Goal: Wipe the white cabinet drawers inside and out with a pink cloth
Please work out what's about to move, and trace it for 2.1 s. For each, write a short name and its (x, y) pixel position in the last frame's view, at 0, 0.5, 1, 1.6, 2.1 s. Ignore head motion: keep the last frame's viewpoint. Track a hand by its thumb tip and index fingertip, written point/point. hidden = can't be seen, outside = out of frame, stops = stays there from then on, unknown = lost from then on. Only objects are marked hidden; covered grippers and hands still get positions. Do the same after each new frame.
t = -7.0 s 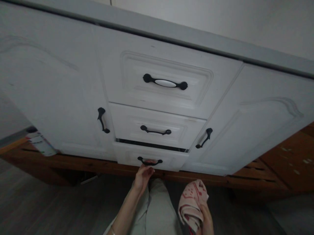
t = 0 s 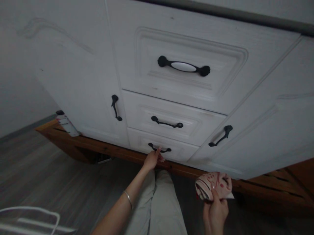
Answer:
pink patterned cloth: (213, 186) (170, 143) (131, 143) (180, 160) (176, 204)
left hand: (161, 147)/(162, 161) (147, 180)/(150, 189) (151, 184)/(153, 182) (152, 182)/(153, 191) (151, 168)/(151, 166)
right hand: (211, 185)/(218, 186) (171, 148)/(179, 146) (132, 147)/(130, 144) (182, 163)/(185, 159) (182, 201)/(177, 199)

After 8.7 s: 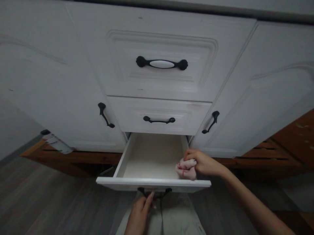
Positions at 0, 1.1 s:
pink patterned cloth: (186, 169) (138, 153)
white drawer with black handle: (154, 185) (158, 145)
right hand: (191, 167)/(186, 167) (136, 156)/(136, 153)

